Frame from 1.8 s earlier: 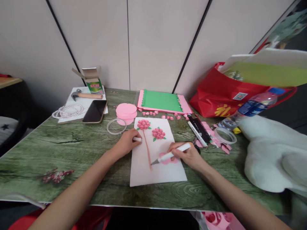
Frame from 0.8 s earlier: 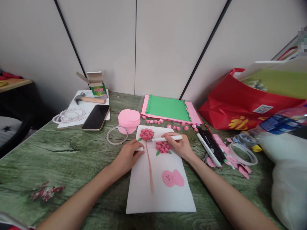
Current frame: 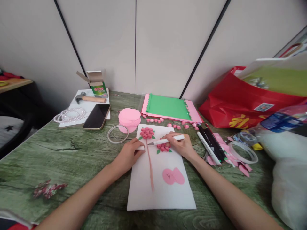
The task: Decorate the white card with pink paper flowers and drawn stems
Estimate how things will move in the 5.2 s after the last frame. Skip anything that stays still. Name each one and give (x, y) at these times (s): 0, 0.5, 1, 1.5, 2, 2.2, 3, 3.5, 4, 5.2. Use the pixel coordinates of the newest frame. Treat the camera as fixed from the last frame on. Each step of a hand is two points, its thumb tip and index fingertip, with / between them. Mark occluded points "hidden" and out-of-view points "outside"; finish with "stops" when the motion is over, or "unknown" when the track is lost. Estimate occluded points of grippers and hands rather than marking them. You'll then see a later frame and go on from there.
white marker with orange end: (167, 140) (167, 142) (167, 143) (168, 141) (165, 139) (164, 139) (165, 142) (167, 145) (176, 128) (167, 138)
white cap of the orange marker: (141, 148) (141, 148) (140, 148) (140, 149) (140, 149) (140, 149) (139, 149) (140, 150) (144, 145) (147, 152)
left hand: (142, 151)/(145, 150) (142, 151)/(145, 151) (142, 151)/(145, 151) (141, 151)/(145, 152) (140, 151)/(143, 152) (140, 151)/(143, 152) (140, 152)/(143, 153) (140, 151)/(143, 153) (146, 148)/(149, 145) (149, 148)/(151, 159)
right hand: (167, 137)/(163, 141) (166, 138)/(164, 143) (166, 138)/(164, 144) (168, 137)/(164, 141) (164, 136)/(161, 137) (164, 137)/(161, 137) (164, 140)/(161, 141) (165, 142)/(165, 149) (177, 118)/(171, 132) (160, 136)/(158, 139)

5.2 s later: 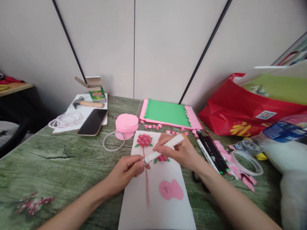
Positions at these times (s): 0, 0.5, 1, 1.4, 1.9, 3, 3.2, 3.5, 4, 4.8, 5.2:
white marker with orange end: (164, 148) (132, 138) (134, 138) (139, 139) (168, 166) (165, 179) (162, 180) (163, 174) (161, 173) (159, 176) (159, 176)
overlapping pink paper cutouts: (171, 190) (171, 190) (178, 180) (185, 165) (185, 157) stops
left hand: (144, 160)/(146, 170) (136, 155)/(139, 152) (137, 153)/(139, 149) (140, 154)/(141, 151) (146, 169)/(154, 159) (136, 154)/(140, 147) (136, 154)/(140, 147) (136, 154)/(140, 149) stops
right hand: (156, 147)/(153, 150) (158, 162)/(156, 159) (182, 195)/(171, 187) (189, 174)/(183, 170) (166, 167)/(160, 153) (160, 174)/(158, 165) (158, 174)/(155, 165) (158, 170)/(155, 161) (157, 170)/(153, 161) stops

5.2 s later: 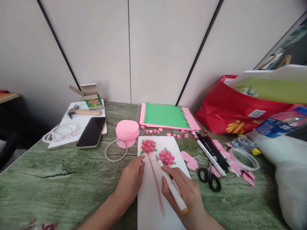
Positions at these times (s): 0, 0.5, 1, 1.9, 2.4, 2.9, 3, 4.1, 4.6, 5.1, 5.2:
white card with pink flowers: (162, 183) (164, 187) (168, 195) (169, 189) stops
white marker with orange end: (171, 185) (201, 204) (207, 186) (176, 208) (176, 206) (177, 207) (177, 208) (175, 205) (175, 210) (176, 206) (176, 212)
left hand: (142, 164)/(146, 158) (146, 173)/(148, 176) (156, 216)/(161, 208) (152, 202)/(157, 200) stops
right hand: (165, 180)/(161, 169) (192, 204)/(191, 189) (199, 182)/(188, 176) (171, 197)/(164, 186) (170, 195)/(164, 184) (171, 196)/(164, 185) (172, 196)/(164, 186) (171, 196)/(162, 186) (170, 197)/(162, 188) stops

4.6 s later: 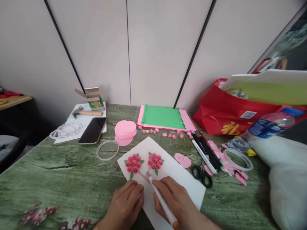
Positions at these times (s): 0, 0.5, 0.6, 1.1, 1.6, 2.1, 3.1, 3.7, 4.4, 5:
white marker with orange end: (162, 201) (163, 197) (162, 202) (163, 198) (163, 200) (164, 196) (165, 194) (180, 188) (201, 190) (196, 163)
white cap of the orange marker: hidden hidden hidden hidden hidden hidden hidden hidden (129, 161) (130, 155)
left hand: (141, 191)/(146, 190) (142, 191)/(146, 190) (142, 190)/(146, 191) (141, 192)/(146, 191) (141, 190)/(146, 190) (141, 190)/(146, 190) (141, 190)/(146, 189) (141, 193)/(145, 190) (131, 158)/(132, 160) (130, 147)/(130, 147)
right hand: (159, 190)/(151, 180) (159, 190)/(152, 181) (159, 190)/(152, 182) (159, 192)/(151, 183) (160, 194)/(151, 186) (161, 189)/(153, 181) (161, 186)/(153, 178) (173, 184)/(166, 178) (195, 183)/(184, 184) (191, 158)/(183, 160)

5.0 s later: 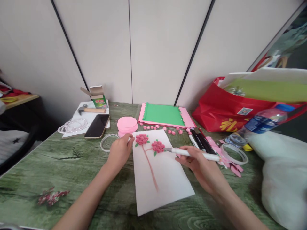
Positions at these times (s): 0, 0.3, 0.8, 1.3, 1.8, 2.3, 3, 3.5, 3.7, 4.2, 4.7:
white marker with orange end: (192, 153) (194, 168) (182, 121) (164, 128) (156, 137) (149, 141) (150, 155) (154, 142) (150, 139) (137, 129) (129, 153)
white cap of the orange marker: (132, 147) (133, 144) (134, 138) (142, 147) (140, 149) (138, 150) (140, 149) (141, 149) hidden hidden hidden
left hand: (132, 141)/(132, 141) (132, 141)/(134, 145) (141, 139)/(141, 138) (148, 146)/(148, 148) (148, 148)/(149, 150) (147, 147)/(149, 151) (153, 155)/(151, 160) (147, 150)/(148, 146) (147, 148)/(148, 155) (142, 139)/(143, 136) (124, 154)/(128, 153)
right hand: (187, 149)/(181, 151) (190, 159)/(183, 162) (180, 117)/(174, 123) (161, 127)/(161, 129) (154, 135)/(153, 138) (152, 134)/(150, 128) (148, 147)/(143, 150) (150, 142)/(155, 134) (145, 141)/(145, 143) (197, 134)/(195, 134) (195, 144)/(199, 139)

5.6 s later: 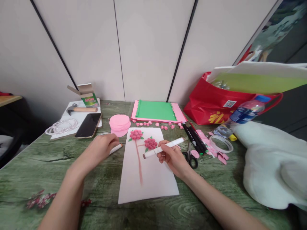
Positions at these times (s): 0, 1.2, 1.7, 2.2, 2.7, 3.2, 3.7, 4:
white marker with orange end: (110, 152) (104, 157) stops
white marker with dark brown end: (164, 148) (171, 197) (166, 202) (163, 192) (163, 198) (163, 193) (170, 172) (166, 176)
white cap of the brown marker: (148, 155) (132, 163) (135, 161) (135, 160) (135, 159) (136, 159) (137, 163) (143, 171)
left hand: (118, 143)/(116, 148) (136, 166)/(133, 170) (138, 163)/(137, 168) (139, 162)/(137, 167) (139, 161)/(138, 165) (139, 161)/(139, 165) (141, 166)/(145, 166) (146, 176)/(149, 180)
right hand: (161, 145)/(160, 148) (161, 187)/(159, 191) (156, 199)/(151, 195) (153, 190)/(150, 187) (151, 196)/(149, 195) (153, 192)/(149, 188) (165, 166)/(161, 168) (158, 173)/(158, 175)

